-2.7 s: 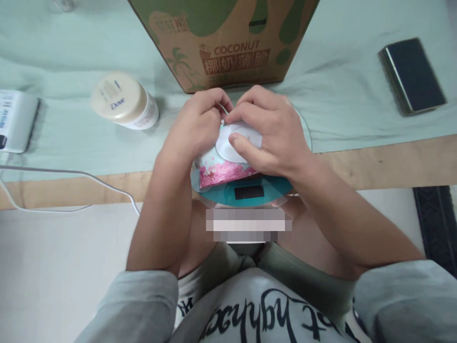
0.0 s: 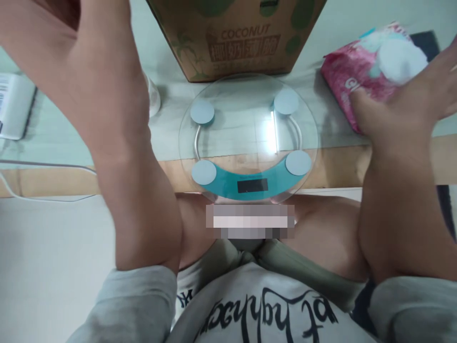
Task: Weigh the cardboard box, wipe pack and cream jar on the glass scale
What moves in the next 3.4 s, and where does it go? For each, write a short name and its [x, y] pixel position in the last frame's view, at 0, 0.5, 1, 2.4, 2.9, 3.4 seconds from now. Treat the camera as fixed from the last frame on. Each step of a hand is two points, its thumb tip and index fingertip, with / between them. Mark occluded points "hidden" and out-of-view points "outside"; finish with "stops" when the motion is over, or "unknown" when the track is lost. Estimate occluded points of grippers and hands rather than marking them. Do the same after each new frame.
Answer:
Dove cream jar: [152, 98] [132, 83] [167, 51] [261, 118] [116, 86] [124, 97]
right hand: [345, 79]/outside [251, 152]/[246, 125] [251, 151]/[251, 115] [251, 155]/[261, 97] [252, 152]/[257, 100] [251, 152]/[252, 123]

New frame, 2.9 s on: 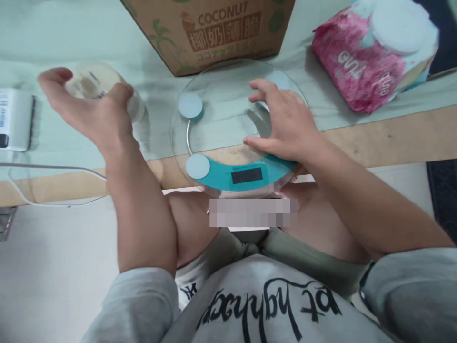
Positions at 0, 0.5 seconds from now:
left hand: [116, 88]/[58, 77] [204, 96]/[203, 81]
right hand: [244, 143]/[243, 89] [243, 143]/[242, 113]

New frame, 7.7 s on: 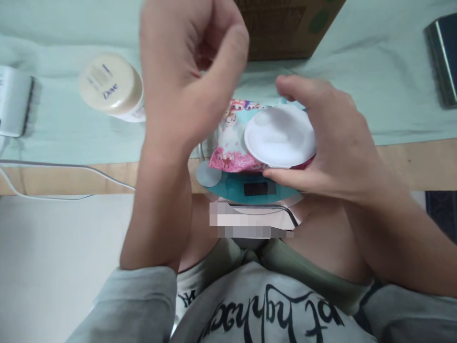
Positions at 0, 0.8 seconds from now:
left hand: [238, 39]/[239, 70] [251, 97]/[258, 110]
right hand: [263, 172]/[264, 92] [302, 128]/[272, 113]

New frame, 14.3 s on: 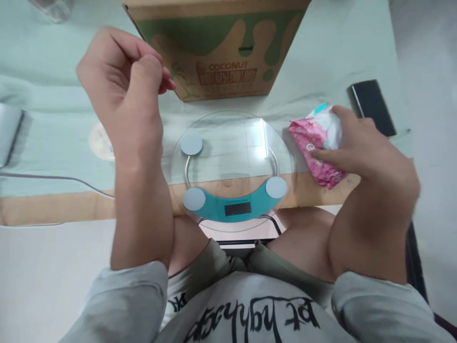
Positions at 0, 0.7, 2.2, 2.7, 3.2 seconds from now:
pink wet wipe pack: [320, 146] [226, 153] [231, 164] [325, 130] [329, 135]
Dove cream jar: [101, 141] [101, 141] [101, 141] [133, 140] hidden
left hand: [158, 68]/[161, 70] [185, 88]/[191, 88] unknown
right hand: [309, 154]/[329, 109] [234, 170]/[214, 118] [226, 185]/[220, 124] [318, 135]/[353, 91] [254, 156]/[246, 139]

